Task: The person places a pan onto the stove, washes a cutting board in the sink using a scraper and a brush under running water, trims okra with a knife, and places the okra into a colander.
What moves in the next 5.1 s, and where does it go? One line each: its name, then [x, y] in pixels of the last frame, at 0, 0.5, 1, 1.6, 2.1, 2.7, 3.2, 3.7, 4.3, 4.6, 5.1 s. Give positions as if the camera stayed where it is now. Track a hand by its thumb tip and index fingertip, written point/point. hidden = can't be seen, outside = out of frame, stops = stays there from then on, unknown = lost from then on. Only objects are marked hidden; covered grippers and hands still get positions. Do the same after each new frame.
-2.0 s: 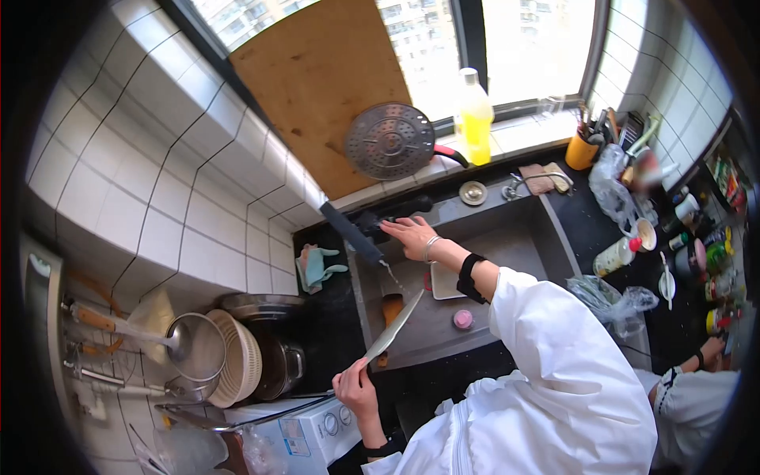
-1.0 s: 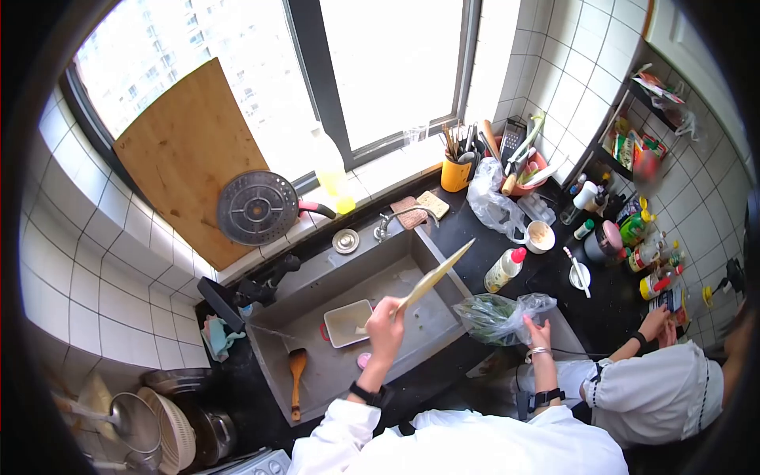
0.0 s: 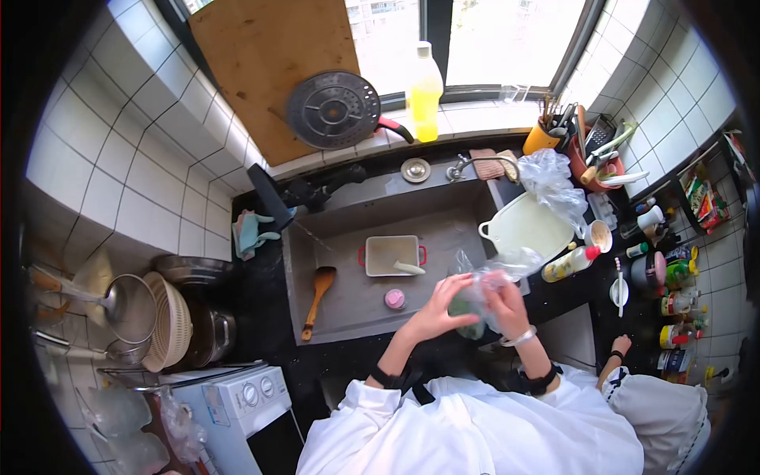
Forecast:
clear plastic okra bag: [487, 289] [321, 271] [288, 264] [275, 254] [292, 251] [312, 261] [317, 256] [318, 246] [324, 240] [330, 244] [336, 249]
bunch of green okra: [468, 313] [325, 303] [300, 268] [285, 258] [299, 260] [324, 264] [329, 261] [319, 253] [326, 248] [328, 254] [332, 251]
left hand: [473, 304]/[469, 274] [347, 285]/[340, 282] [277, 271]/[283, 274] [267, 269]/[268, 258] [272, 252]/[268, 236] [289, 270]/[284, 250] [290, 273]/[287, 253] [294, 264]/[291, 244] [300, 262]/[298, 250] [304, 260]/[304, 246] [310, 263]/[309, 249]
right hand: [487, 288]/[484, 283] [351, 277]/[339, 255] [323, 218]/[321, 213] [307, 190]/[302, 193] [332, 212]/[326, 203] [372, 263]/[366, 251] [367, 261]/[357, 237] [357, 270]/[350, 260] [371, 256]/[357, 234] [370, 262]/[365, 255] [366, 258]/[371, 255]

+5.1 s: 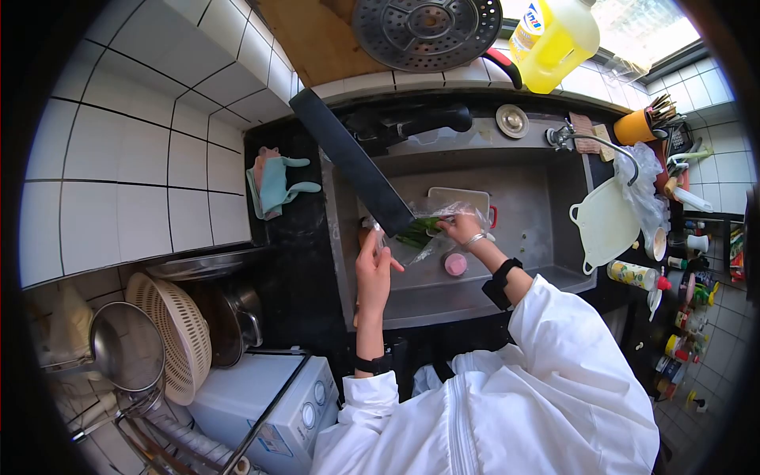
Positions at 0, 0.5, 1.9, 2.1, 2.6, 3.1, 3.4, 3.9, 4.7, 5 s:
clear plastic okra bag: [430, 233] [435, 236] [424, 234] [427, 237] [428, 238] [428, 236] [426, 237] [425, 238] [420, 216] [427, 215]
bunch of green okra: [420, 233] [438, 243] [433, 238] [436, 242] [437, 243] [439, 241] [441, 246] [444, 248] [420, 226] [424, 228]
left hand: [387, 248]/[383, 224] [393, 254]/[389, 223] [370, 274]/[348, 237] [384, 278]/[357, 241] [398, 282]/[363, 240] [399, 283]/[363, 242] [396, 287]/[363, 247] [396, 284]/[360, 246] [361, 238]/[336, 206] [370, 242]/[350, 214]
right hand: [439, 224]/[444, 219] [487, 242]/[479, 248] [474, 247]/[462, 198] [474, 256]/[466, 207] [472, 254]/[469, 208] [474, 268]/[476, 209] [472, 277]/[476, 214] [474, 280]/[472, 224] [471, 216]/[483, 180] [473, 221]/[479, 193]

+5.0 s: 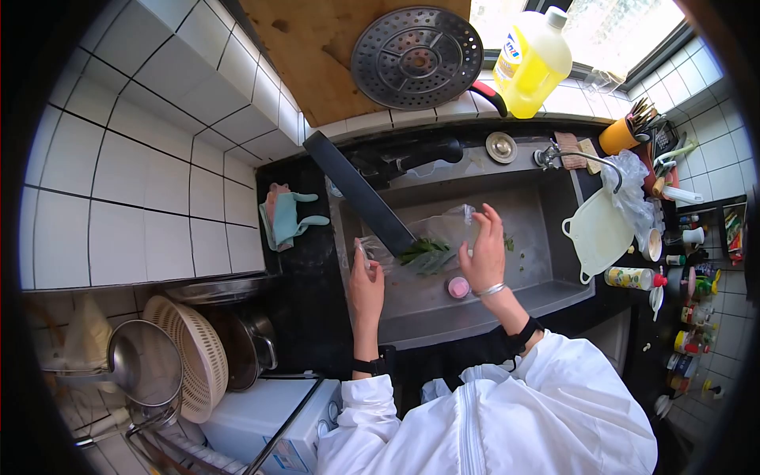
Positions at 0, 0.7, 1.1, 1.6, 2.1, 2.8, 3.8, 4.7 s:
clear plastic okra bag: [427, 240] [426, 245] [428, 253] [424, 261] [385, 306] [425, 264] [429, 252] [438, 237]
bunch of green okra: [425, 252] [423, 253] [427, 256] [429, 268] [376, 309] [412, 273] [426, 250] hidden
left hand: [377, 268]/[358, 243] [415, 268]/[401, 248] [404, 262]/[380, 255] [377, 259]/[383, 262] [329, 301]/[335, 315] [382, 265]/[377, 274] [394, 264]/[384, 263] [387, 270]/[378, 261]
right hand: [468, 242]/[472, 216] [444, 256]/[448, 216] [451, 264]/[460, 253] [457, 257]/[455, 258] [428, 288]/[433, 283] [463, 260]/[465, 220] [447, 231]/[438, 197] [421, 270]/[413, 269]

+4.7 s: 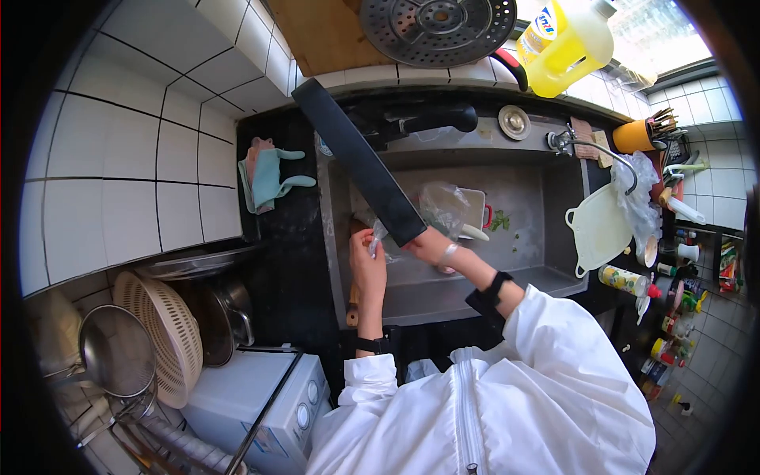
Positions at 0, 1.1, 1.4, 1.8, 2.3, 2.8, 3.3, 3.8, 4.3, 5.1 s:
clear plastic okra bag: [437, 211] [415, 213] [403, 225] [390, 233] [399, 228] [375, 239] [353, 250] [354, 225] [366, 211] [366, 211]
bunch of green okra: hidden [401, 214] [403, 220] [407, 229] [422, 217] [412, 221] [413, 216] [404, 225] [394, 228] [400, 214]
left hand: [378, 243]/[368, 232] [382, 251]/[374, 238] [375, 251]/[370, 248] [362, 255]/[360, 253] [375, 253]/[372, 249] [368, 265]/[358, 260] [348, 264]/[338, 250] [410, 252]/[383, 241] [357, 250]/[365, 240] [367, 218]/[376, 201]
right hand: [414, 244]/[405, 242] [394, 226]/[393, 220] [393, 230]/[390, 222] [416, 243]/[403, 221] [428, 231]/[420, 205] [421, 234]/[408, 209] [416, 231]/[409, 211] [391, 221]/[389, 205] [380, 212]/[380, 211] [390, 227]/[389, 217]

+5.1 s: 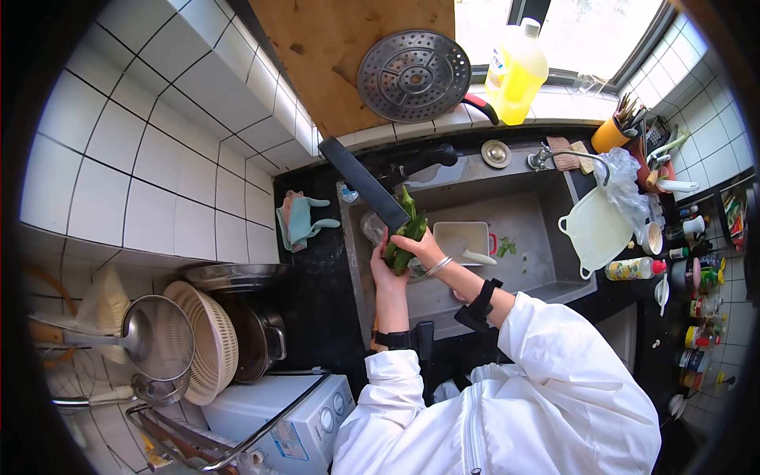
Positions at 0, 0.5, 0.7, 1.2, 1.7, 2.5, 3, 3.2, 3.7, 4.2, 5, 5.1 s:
bunch of green okra: [405, 234] [409, 239] [399, 241] [394, 248] [401, 258] [393, 299] [392, 302] [389, 301] [375, 307] [380, 308] [382, 299] [380, 300]
single green okra pod: hidden hidden hidden hidden hidden [397, 242] [403, 238] [404, 240] [431, 223] [503, 241] [489, 245] [488, 244]
left hand: [381, 244]/[388, 230] [380, 249]/[381, 239] [399, 241]/[393, 229] [403, 249]/[388, 242] [404, 260]/[396, 251] [392, 299]/[390, 286] [390, 304]/[388, 289] [388, 304]/[386, 289] [376, 310]/[374, 295] [382, 314]/[379, 300] [385, 305]/[381, 288] [383, 308]/[379, 291]
right hand: [394, 238]/[394, 232] [394, 228]/[395, 232] [393, 222]/[397, 220] [401, 227]/[388, 233] [404, 219]/[390, 222] [400, 228]/[383, 245] [402, 225]/[390, 244] [402, 221]/[384, 229] [424, 206]/[428, 230] [497, 247]/[505, 248] [468, 263]/[490, 250] [466, 265]/[494, 249]

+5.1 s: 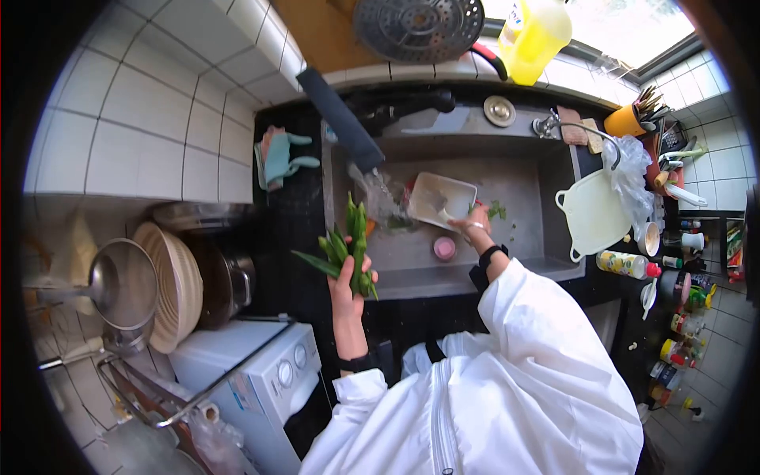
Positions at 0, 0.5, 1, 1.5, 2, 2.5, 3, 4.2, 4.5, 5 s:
bunch of green okra: [348, 249] [346, 265] [357, 265] [351, 272] [346, 276] [336, 278] [342, 279] [369, 257] [365, 259] [357, 267]
single green okra pod: [477, 204] hidden hidden hidden hidden hidden hidden [503, 205] hidden hidden
white rectangular dish with red handles: [442, 201] [452, 205] [466, 209] [458, 210] [418, 205] [382, 203] [390, 202] [465, 206] stops
small knife with white handle: [445, 215] [457, 210] [464, 208] [453, 204] [418, 202] [380, 201] [390, 202] [465, 212] [463, 209] [447, 222]
left hand: [350, 259]/[349, 239] [347, 273]/[346, 253] [359, 274]/[358, 253] [355, 282]/[353, 261] [349, 287]/[348, 265] [341, 289]/[338, 268] [347, 290]/[345, 269] [372, 267]/[370, 250] [369, 268]/[366, 251] [360, 276]/[357, 259]
right hand: [450, 223]/[483, 210] [466, 217]/[492, 191] [481, 206]/[494, 182] [466, 196]/[468, 188] [430, 207]/[436, 191] [389, 209]/[397, 188] [399, 205]/[410, 185] [494, 215]/[497, 216] [471, 229]/[477, 222] [448, 250]/[448, 243]

